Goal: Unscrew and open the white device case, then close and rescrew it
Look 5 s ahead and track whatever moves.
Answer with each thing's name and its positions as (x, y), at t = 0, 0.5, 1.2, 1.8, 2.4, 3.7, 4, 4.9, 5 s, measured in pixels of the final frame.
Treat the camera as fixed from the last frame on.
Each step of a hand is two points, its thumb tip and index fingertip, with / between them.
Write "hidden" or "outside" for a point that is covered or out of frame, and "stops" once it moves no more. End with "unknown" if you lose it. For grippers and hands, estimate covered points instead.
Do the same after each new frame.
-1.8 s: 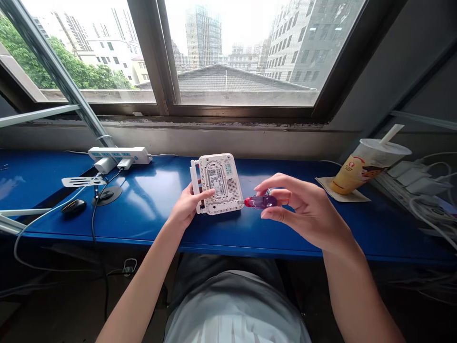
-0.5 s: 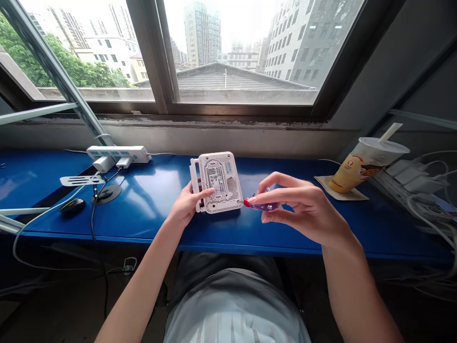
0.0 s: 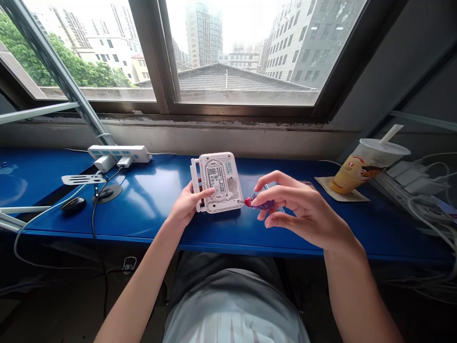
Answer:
purple screwdriver with red collar: (259, 203) (259, 201) (265, 198) (273, 197) (259, 208) stops
right hand: (260, 220)/(253, 208) (263, 219)/(251, 206) (268, 205)/(264, 194) (274, 203)/(273, 190) (248, 220)/(257, 209) (262, 220)/(249, 215) (256, 216)/(246, 208) (254, 224)/(254, 206) (261, 217)/(256, 206)

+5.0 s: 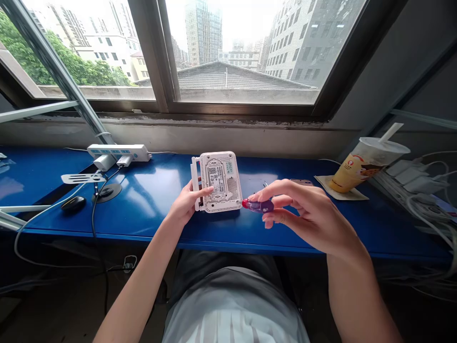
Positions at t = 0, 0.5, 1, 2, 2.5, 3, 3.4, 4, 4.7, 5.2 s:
purple screwdriver with red collar: (257, 205) (257, 205) (255, 203) (257, 204) (254, 204) (256, 201) (259, 203) (270, 198) (278, 196) (279, 183)
right hand: (261, 215)/(256, 204) (255, 214)/(251, 205) (257, 214)/(251, 207) (263, 209)/(252, 205) (255, 215)/(249, 201) (250, 210)/(247, 199) (255, 210)/(252, 199) (266, 206)/(267, 194) (271, 200)/(277, 190) (277, 186)/(275, 180)

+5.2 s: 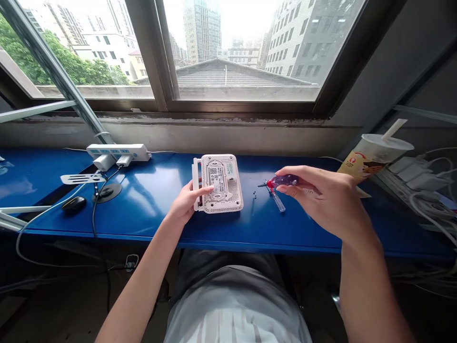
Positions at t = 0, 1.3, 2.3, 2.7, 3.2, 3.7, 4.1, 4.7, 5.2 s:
white device base with circuit board: (216, 186) (219, 195) (223, 195) stops
white vented device cover: (221, 183) (221, 188) (225, 190) stops
purple screwdriver with red collar: (279, 182) (261, 193) stops
purple screwdriver with red collar: (276, 198) (276, 198) (272, 190) (276, 195) (269, 211) (271, 209) (270, 207) (263, 208) (261, 215)
left hand: (215, 186)/(210, 177) (231, 193)/(216, 182) (229, 207)/(220, 183) (223, 197)/(223, 184) (216, 193)/(226, 187) (224, 197)/(217, 178) (225, 200)/(214, 178) (222, 195)/(207, 173) (224, 211)/(211, 173)
right hand: (278, 184)/(276, 178) (266, 211)/(261, 204) (270, 191)/(271, 195) (276, 200)/(271, 198) (268, 212)/(259, 211) (269, 210)/(261, 209) (268, 209)/(260, 208) (258, 208)/(252, 212) (259, 211)/(246, 204)

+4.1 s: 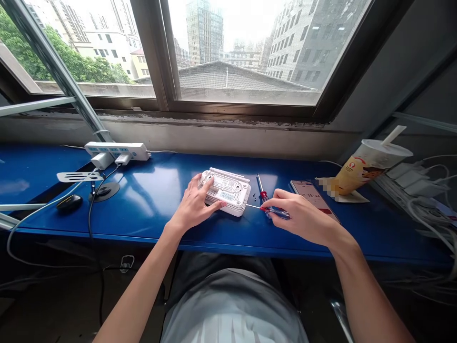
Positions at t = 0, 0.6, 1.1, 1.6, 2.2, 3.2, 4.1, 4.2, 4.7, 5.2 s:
white device base with circuit board: (226, 195) (225, 197) (226, 198) (225, 201) (223, 202) (225, 201) (227, 206) (227, 206) (227, 203) (227, 201)
purple screwdriver with red collar: (272, 211) (266, 212) (263, 218) (252, 219) hidden (255, 219) (256, 219) (256, 220) (265, 220) (279, 191)
left hand: (226, 202)/(214, 179) (222, 197)/(207, 174) (223, 213)/(211, 175) (221, 217)/(213, 180) (220, 211)/(212, 180) (220, 214)/(212, 177) (222, 215)/(211, 177) (222, 214)/(213, 178) (221, 211)/(214, 180) (227, 213)/(209, 176)
right hand: (268, 213)/(260, 211) (259, 211)/(252, 214) (260, 214)/(246, 206) (256, 224)/(242, 211) (260, 220)/(243, 212) (250, 218)/(240, 214) (248, 215)/(247, 219) (248, 215)/(248, 218) (258, 217)/(256, 221) (274, 191)/(271, 188)

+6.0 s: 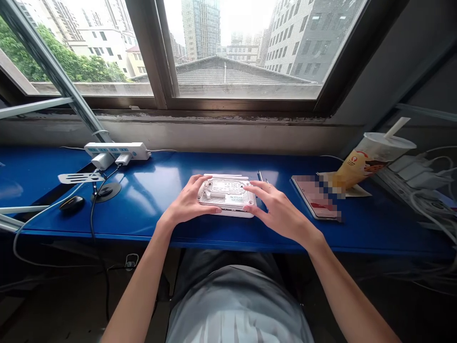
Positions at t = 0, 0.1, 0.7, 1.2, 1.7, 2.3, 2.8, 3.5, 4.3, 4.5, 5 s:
white vented device cover: (227, 193) (228, 193) (225, 186) (234, 163) (259, 167) (261, 169) (262, 169) (262, 163) (259, 161) (259, 159) (262, 166)
left hand: (221, 210)/(215, 177) (221, 210)/(214, 178) (222, 205)/(206, 175) (226, 193)/(205, 157) (222, 190)/(224, 185) (229, 189)/(233, 178) (240, 190)/(243, 180) (237, 187)/(247, 182) (234, 185)/(245, 180) (235, 183)/(244, 181) (238, 183)/(244, 183)
right hand: (245, 205)/(241, 188) (244, 208)/(240, 189) (244, 203)/(236, 185) (252, 186)/(247, 174) (260, 177)/(265, 167) (251, 183)/(256, 160) (250, 183)/(256, 161) (248, 179)/(251, 165) (245, 176)/(249, 159) (248, 175)/(251, 159) (246, 179)/(249, 166)

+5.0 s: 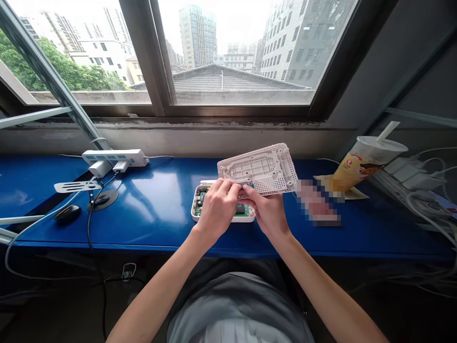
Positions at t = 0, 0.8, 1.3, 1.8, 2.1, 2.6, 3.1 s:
white vented device cover: (258, 171) (262, 170) (268, 167) (253, 168) (241, 156) (231, 164) (226, 172)
left hand: (234, 189)/(241, 188) (230, 185)/(233, 183) (232, 198)/(233, 199) (222, 172)/(219, 162) (226, 159)/(225, 154) (217, 165)/(211, 154) (210, 166)/(211, 163)
right hand: (243, 185)/(245, 172) (246, 183)/(251, 168) (265, 173)/(263, 166) (259, 170)/(256, 167) (251, 154)/(250, 151) (245, 164)/(250, 163) (241, 173)/(244, 170)

